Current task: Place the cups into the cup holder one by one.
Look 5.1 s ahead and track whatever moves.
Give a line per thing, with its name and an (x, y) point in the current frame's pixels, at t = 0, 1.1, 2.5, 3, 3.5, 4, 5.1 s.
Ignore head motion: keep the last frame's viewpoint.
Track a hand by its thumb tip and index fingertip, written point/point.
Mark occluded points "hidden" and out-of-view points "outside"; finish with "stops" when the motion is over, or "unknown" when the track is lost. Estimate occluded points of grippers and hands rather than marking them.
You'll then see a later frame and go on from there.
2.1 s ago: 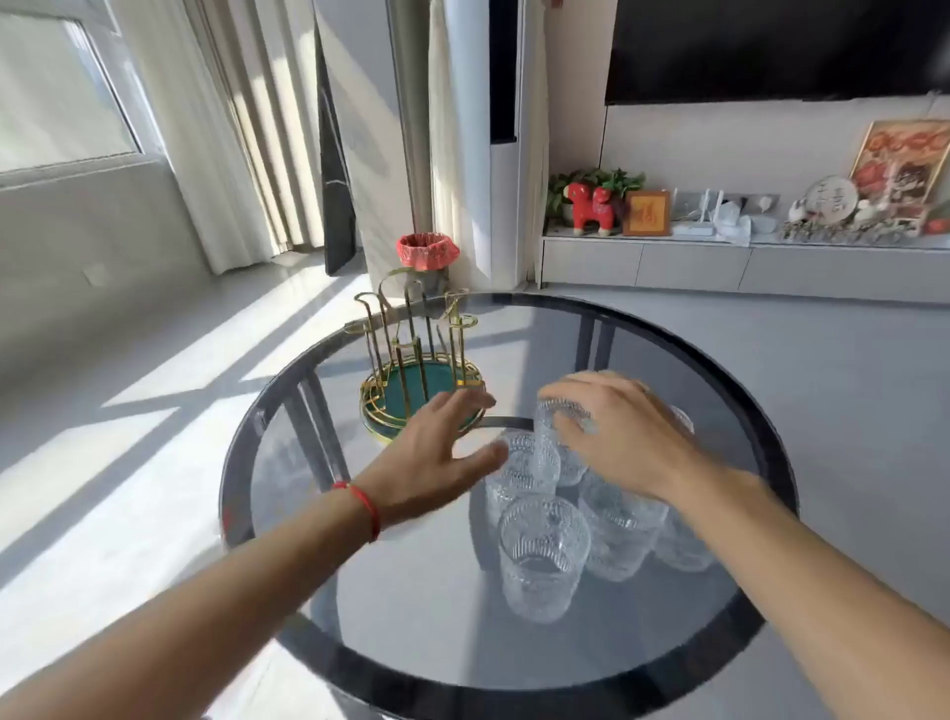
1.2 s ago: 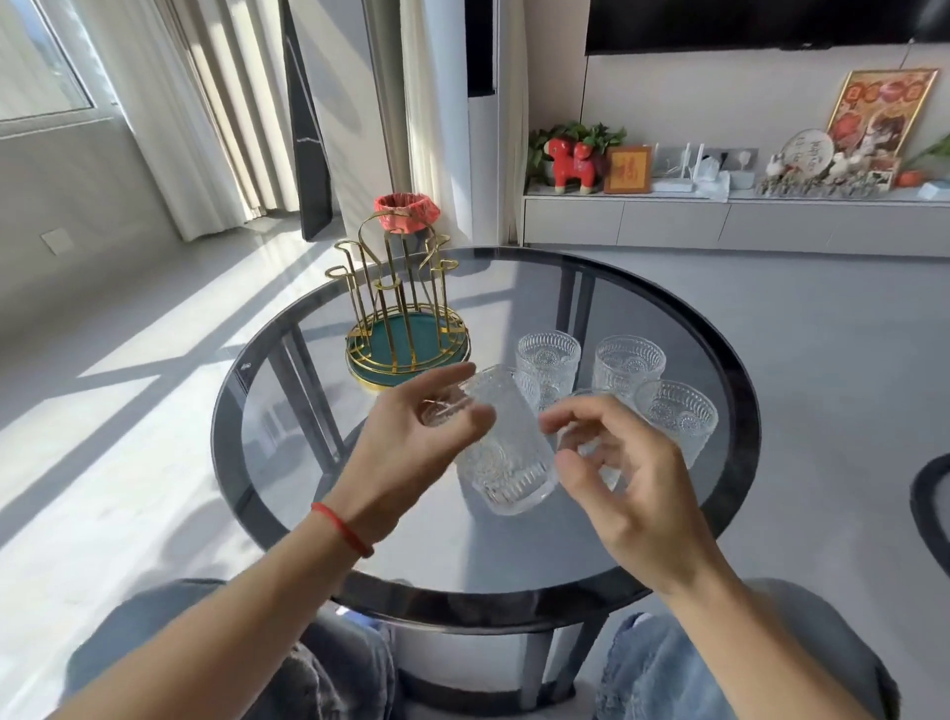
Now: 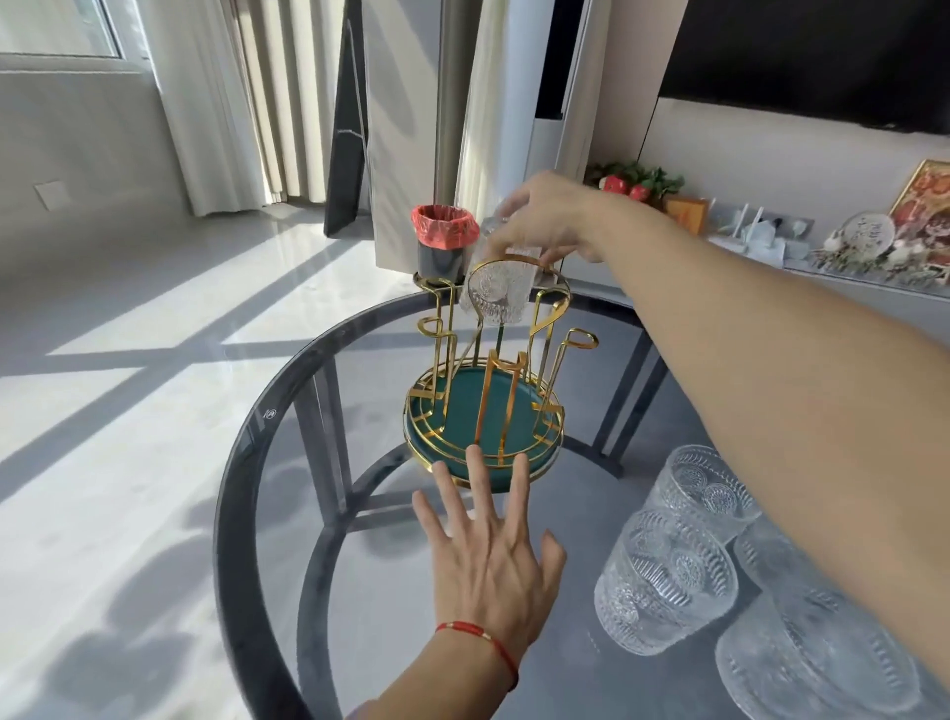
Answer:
ribbed clear glass cup: (500, 275) (496, 309) stops
ribbed clear glass cup: (663, 582) (663, 582) (639, 446) (626, 265) (564, 305) (550, 327) (551, 333)
ribbed clear glass cup: (813, 668) (813, 668) (813, 668) (813, 668) (813, 668) (813, 668) (814, 643)
left hand: (549, 528)/(516, 452) (580, 546)/(559, 480) (538, 438)/(551, 474) (538, 521)/(513, 454) (541, 518)/(512, 450) (540, 518)/(511, 450) outside/(805, 565)
right hand: (479, 261)/(490, 234) (615, 288)/(600, 271) (672, 447)/(702, 389) (622, 243)/(667, 203) (570, 311)/(577, 246) (558, 336)/(539, 266) (816, 605)/(788, 558)

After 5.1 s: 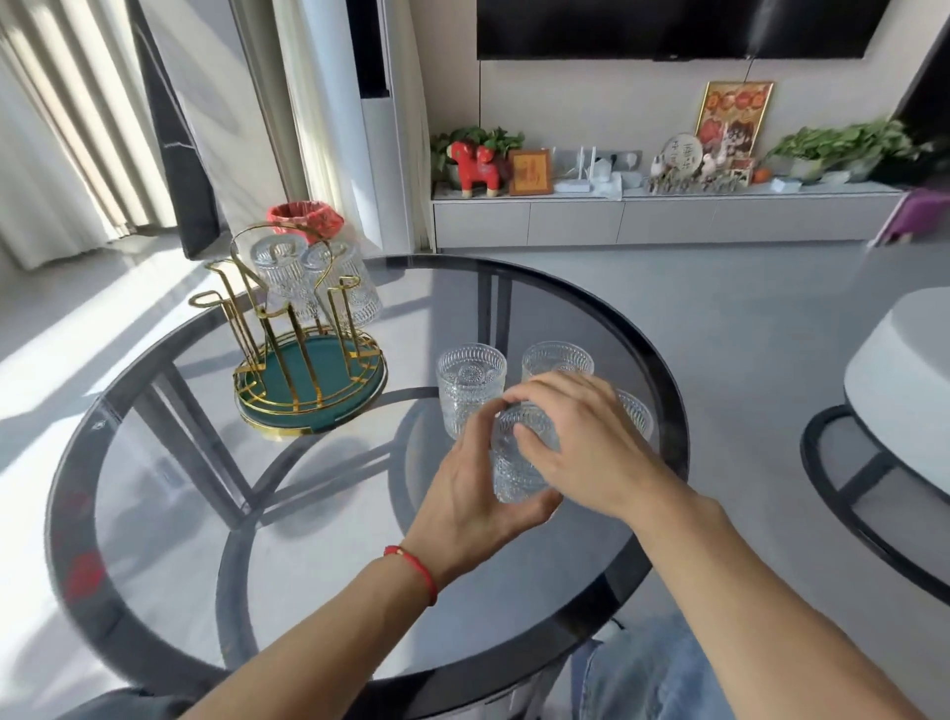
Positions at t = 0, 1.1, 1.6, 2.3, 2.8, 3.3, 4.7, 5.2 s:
ribbed clear glass cup: (524, 450) (389, 375) (271, 217) (199, 249) (225, 300) (213, 291) stops
ribbed clear glass cup: (471, 387) (471, 387) (471, 387) (471, 387) (471, 387) (471, 387) (383, 395) (379, 375)
left hand: (558, 492)/(517, 401) (291, 365)/(337, 409) (337, 433)/(322, 397) (319, 434)/(313, 396) (321, 433)/(315, 394) (331, 437)/(322, 412) (362, 373)/(388, 382) (356, 457)/(346, 397)
right hand: (519, 423)/(505, 399) (385, 398)/(410, 337) (268, 215)/(318, 158) (156, 221)/(188, 186) (209, 297)/(204, 249) (303, 334)/(273, 282) (397, 403)/(413, 366) (388, 375)/(412, 334)

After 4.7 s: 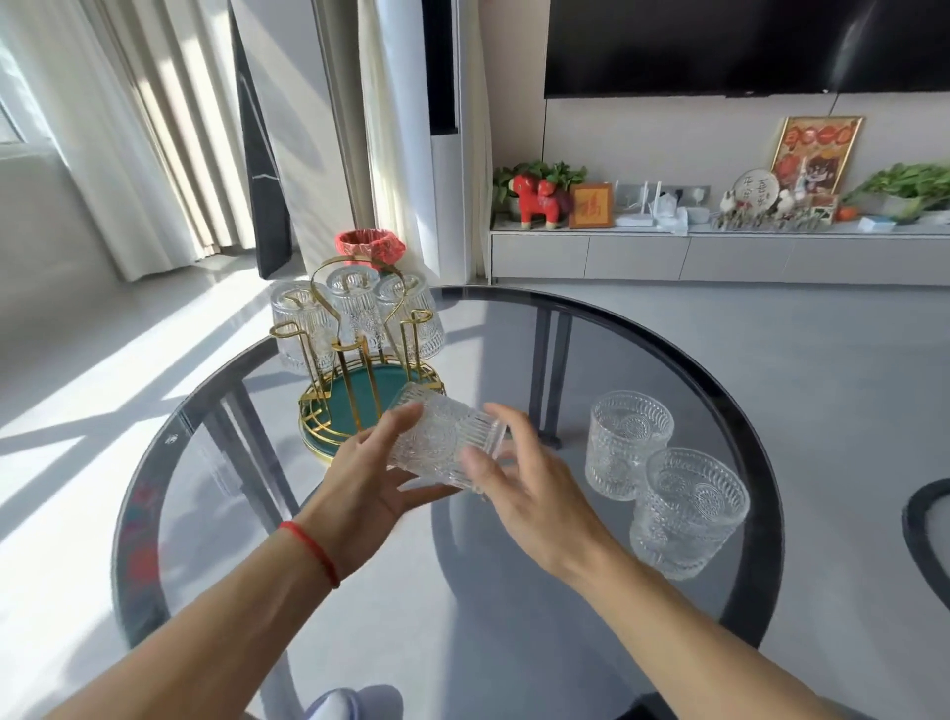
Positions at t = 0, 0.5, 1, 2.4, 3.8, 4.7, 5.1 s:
ribbed clear glass cup: (445, 438) (452, 421) (277, 305) (301, 366) stops
ribbed clear glass cup: (686, 512) (686, 512) (686, 512) (686, 512) (491, 444) (409, 316) (408, 352)
left hand: (427, 414)/(451, 424) (411, 498)/(404, 432) (417, 503)/(410, 450) (515, 512)/(519, 425) (520, 473)/(461, 400) (425, 493)/(418, 444) (424, 493)/(418, 442)
right hand: (462, 451)/(478, 409) (458, 422)/(484, 379) (234, 282)/(274, 227) (571, 418)/(575, 393) (534, 450)/(508, 451) (394, 296)/(407, 255) (386, 345)/(401, 299)

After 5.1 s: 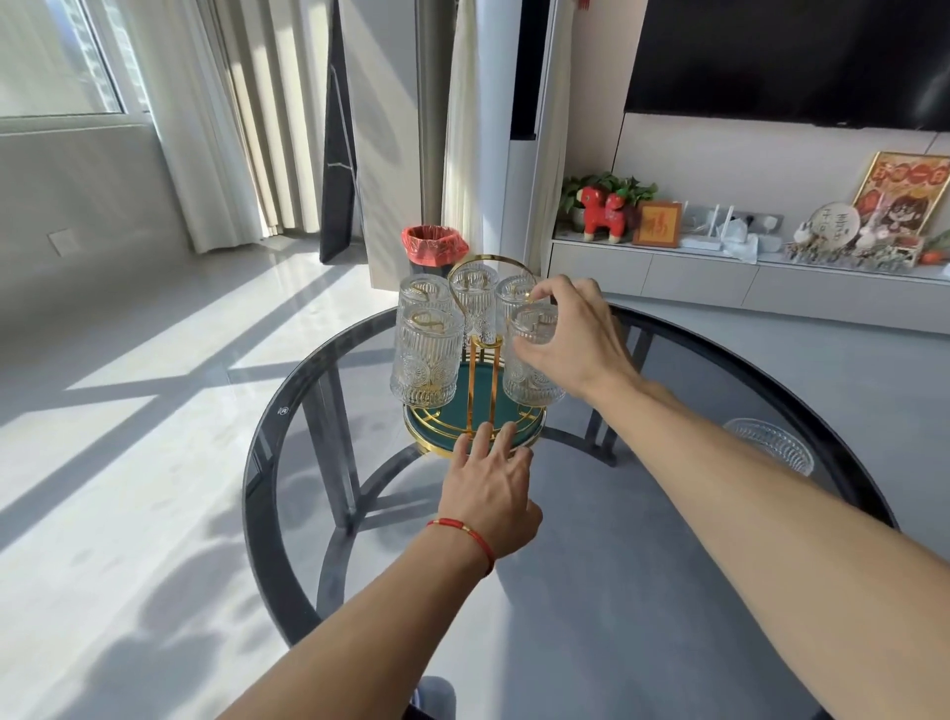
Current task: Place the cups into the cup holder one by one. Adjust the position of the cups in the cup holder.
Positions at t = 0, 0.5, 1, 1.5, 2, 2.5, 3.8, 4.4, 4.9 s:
ribbed clear glass cup: (764, 460) (764, 460) (764, 477) (707, 497) (600, 447) (514, 333) (486, 374) stops
left hand: (532, 495)/(524, 443) (547, 479)/(544, 427) (580, 474)/(578, 426) (689, 491)/(632, 421) (567, 420)/(541, 393) (511, 513)/(519, 449) (524, 497)/(519, 464) (556, 507)/(537, 472) (555, 506)/(538, 471)
right hand: (514, 344)/(532, 300) (630, 461)/(632, 412) (710, 466)/(791, 418) (647, 521)/(654, 440) (624, 430)/(600, 417) (506, 327)/(530, 266) (575, 382)/(592, 321) (559, 371)/(538, 324) (579, 362)/(558, 322)

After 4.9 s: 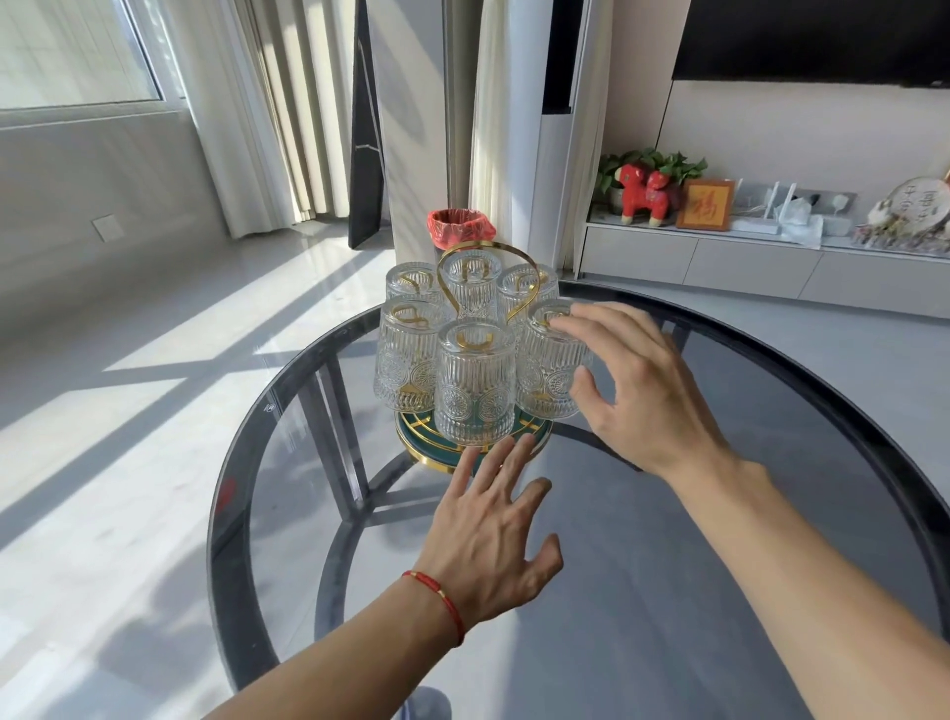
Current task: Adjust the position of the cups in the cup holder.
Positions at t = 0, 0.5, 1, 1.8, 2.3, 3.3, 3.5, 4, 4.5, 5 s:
left hand: (551, 534)/(537, 490) (552, 533)/(536, 487) (546, 518)/(534, 487) (527, 506)/(524, 490) stops
right hand: (585, 370)/(561, 322) (583, 373)/(557, 319) (583, 372)/(558, 319) (558, 230)/(525, 274) (558, 232)/(533, 266) (496, 178)/(468, 240) (464, 161)/(443, 260) (457, 176)/(454, 260) (454, 179)/(451, 247) (453, 182)/(457, 238)

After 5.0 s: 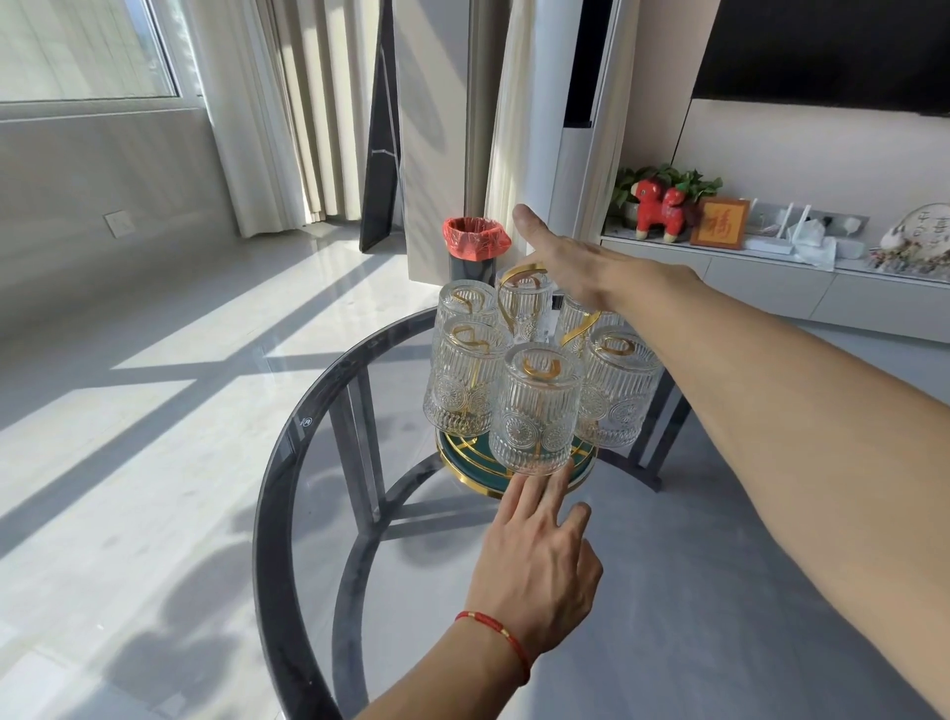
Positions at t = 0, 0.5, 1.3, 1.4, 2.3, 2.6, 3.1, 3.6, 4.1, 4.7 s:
right hand: (519, 203)/(508, 257) (521, 194)/(502, 265) (459, 266)/(456, 295) (457, 269)/(455, 295) (472, 255)/(465, 270) (494, 338)/(468, 329) (467, 374)/(431, 338) (482, 383)/(449, 333) (486, 397)/(457, 343) (573, 416)/(549, 362)

